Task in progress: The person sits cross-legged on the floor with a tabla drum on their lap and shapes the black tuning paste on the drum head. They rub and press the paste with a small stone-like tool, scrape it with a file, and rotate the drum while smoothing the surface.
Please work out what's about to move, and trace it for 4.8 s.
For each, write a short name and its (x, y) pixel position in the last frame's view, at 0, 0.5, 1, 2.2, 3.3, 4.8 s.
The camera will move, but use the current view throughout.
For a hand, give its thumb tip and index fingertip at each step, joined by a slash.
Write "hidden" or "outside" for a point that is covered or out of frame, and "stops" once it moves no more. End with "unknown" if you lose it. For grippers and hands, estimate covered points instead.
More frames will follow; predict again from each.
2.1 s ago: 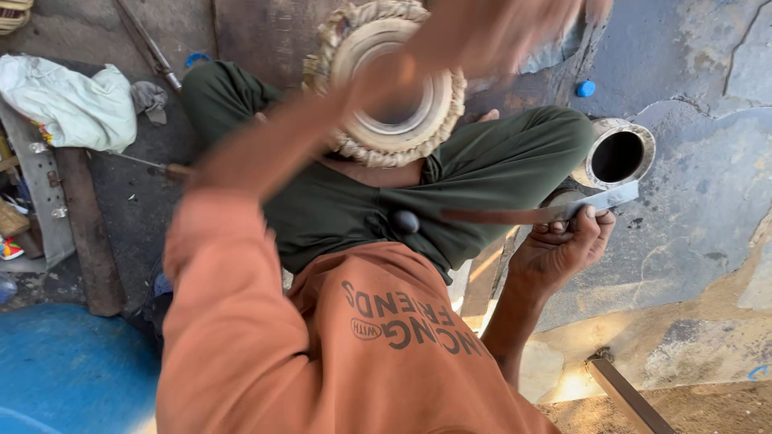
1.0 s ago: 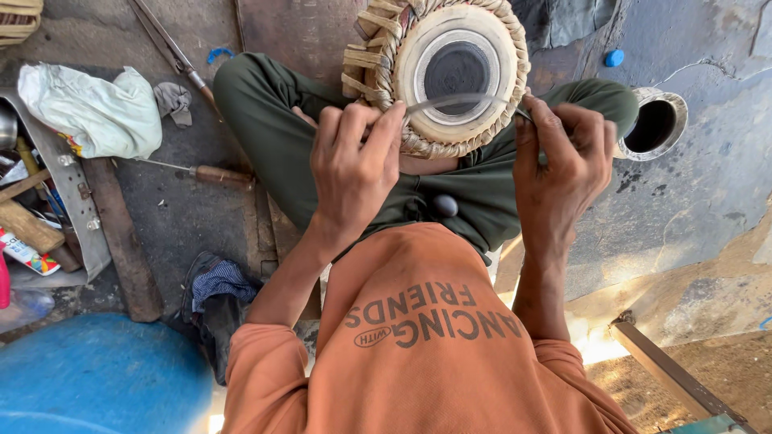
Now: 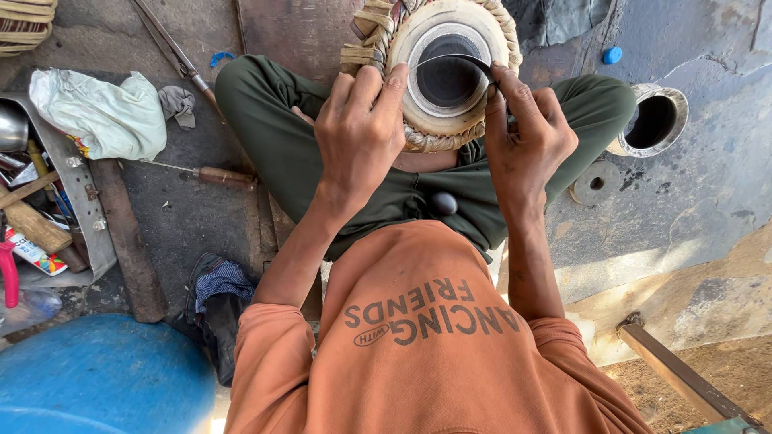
thin flexible metal scraper blade: (458, 55) (458, 74) (456, 82) (503, 91) (621, 118) hidden
left hand: (390, 91)/(403, 64) (394, 113)/(403, 85) (395, 122)/(400, 95) (415, 147)/(420, 127) (521, 211)/(521, 200) outside
right hand: (495, 89)/(503, 65) (498, 95)/(501, 72) (496, 95)/(494, 73) (536, 111)/(566, 89) (615, 132)/(595, 109) (458, 167)/(458, 119)

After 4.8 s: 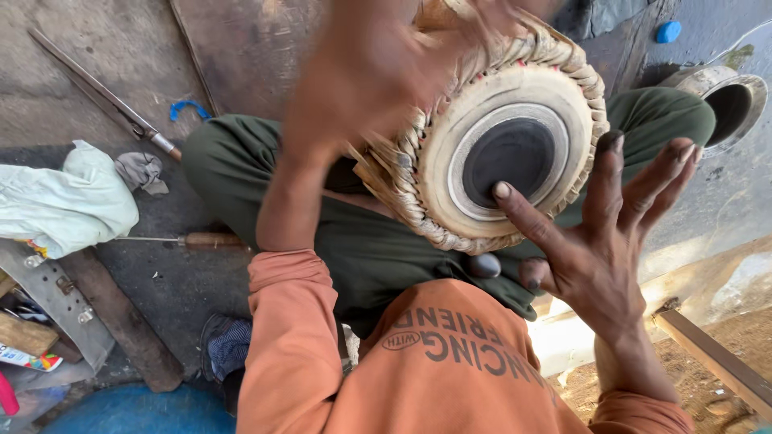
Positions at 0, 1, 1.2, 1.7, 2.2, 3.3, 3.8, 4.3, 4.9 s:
left hand: (481, 61)/(474, 32) (527, 37)/(562, 10) (528, 37)/(557, 19) (505, 36)/(483, 15) (521, 58)/(551, 25) (515, 49)/(538, 20) (503, 45)/(531, 25) (519, 49)/(537, 4) (512, 56)/(530, 20)
right hand: (515, 264)/(503, 187) (487, 240)/(494, 155) (527, 229)/(570, 150) (566, 189)/(552, 134) (480, 254)/(477, 177) (477, 259)/(462, 179) (538, 216)/(585, 142) (515, 246)/(482, 179) (518, 221)/(512, 138)

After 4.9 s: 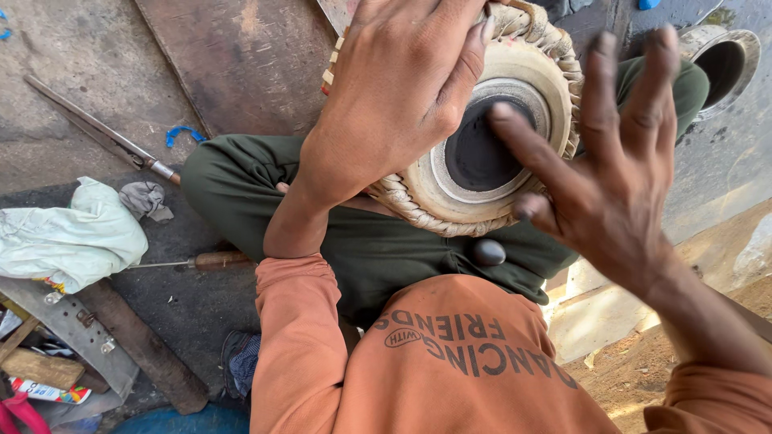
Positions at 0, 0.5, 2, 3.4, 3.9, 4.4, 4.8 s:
left hand: (480, 38)/outside (473, 28)/outside (478, 38)/outside (458, 14)/outside (453, 18)/(460, 6) (454, 17)/outside (449, 13)/outside
right hand: (512, 202)/(497, 121) (492, 227)/(480, 137) (508, 189)/(503, 118) (488, 213)/(483, 143) (495, 197)/(478, 146) (488, 204)/(478, 148) (483, 197)/(483, 144)

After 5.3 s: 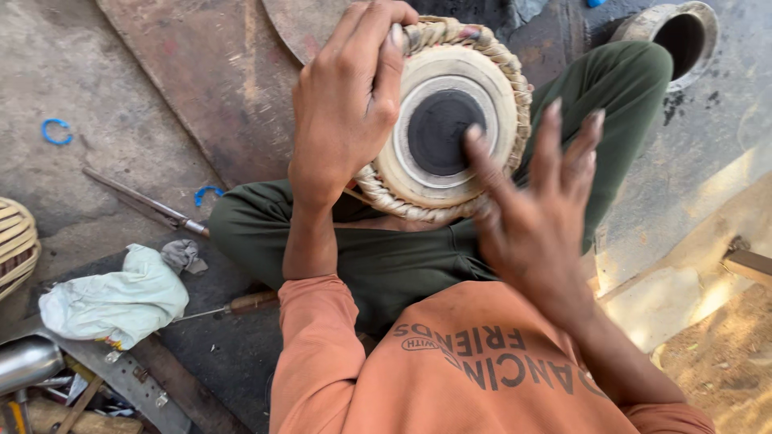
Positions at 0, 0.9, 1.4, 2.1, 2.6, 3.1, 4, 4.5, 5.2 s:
thin flexible metal scraper blade: hidden hidden hidden hidden hidden (295, 144) (577, 241) (566, 243) (453, 243)
left hand: (392, 33)/(409, 17) (389, 40)/(402, 24) (387, 41)/(405, 15) (381, 45)/(397, 27) unknown
right hand: (469, 182)/(457, 131) (455, 188)/(443, 141) (460, 184)/(450, 132) (459, 187)/(443, 135) (456, 187)/(445, 132) (466, 170)/(444, 119) (619, 238)/(564, 232) (640, 238)/(604, 204) (588, 141)/(568, 130)

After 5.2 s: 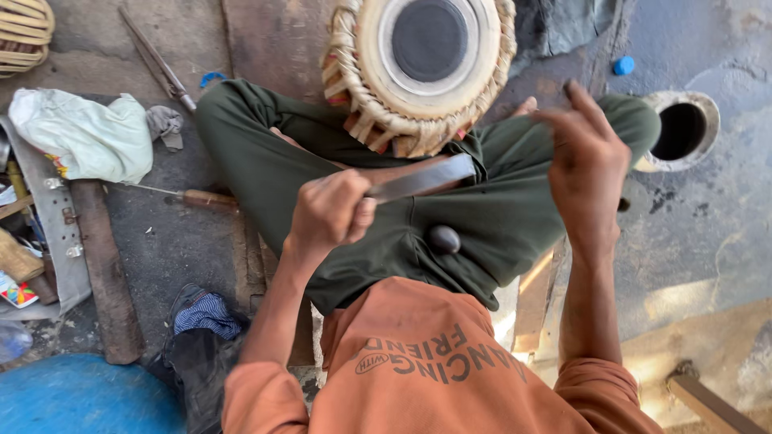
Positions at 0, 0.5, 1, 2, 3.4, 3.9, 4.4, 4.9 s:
thin flexible metal scraper blade: (404, 184) outside hidden hidden hidden (470, 47) (469, 59) (459, 79)
left hand: (370, 191)/(364, 187) outside/(263, 20) unknown
right hand: (557, 133)/(543, 112) (534, 58)/outside (542, 35)/outside (552, 31)/outside (524, 67)/(592, 16) (527, 105)/(539, 109) (522, 124)/(528, 143) (514, 126)/(521, 137)

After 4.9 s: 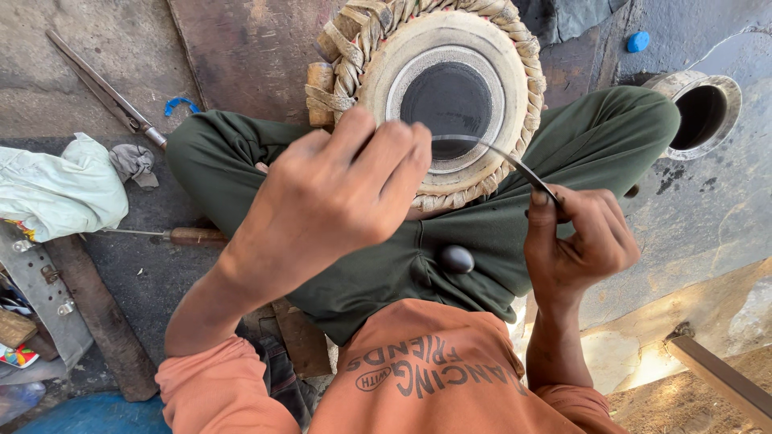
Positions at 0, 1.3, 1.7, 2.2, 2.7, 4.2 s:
tabla drum: (432, 102) (432, 102) (432, 102) (432, 102) (432, 102) (396, 60)
thin flexible metal scraper blade: (480, 142) (302, 44) (287, 42) (290, 39) (292, 37) (279, 46)
left hand: (387, 154)/(408, 128) (282, 67)/(281, 68) (279, 67)/(275, 67) (278, 63)/(278, 69) (281, 63)/(281, 68) (557, 250)/(581, 173)
right hand: (539, 174)/(546, 186) (500, 184)/(491, 119) (493, 198)/(484, 126) (482, 203)/(482, 130) (489, 194)/(487, 130) (504, 84)/(510, 34)

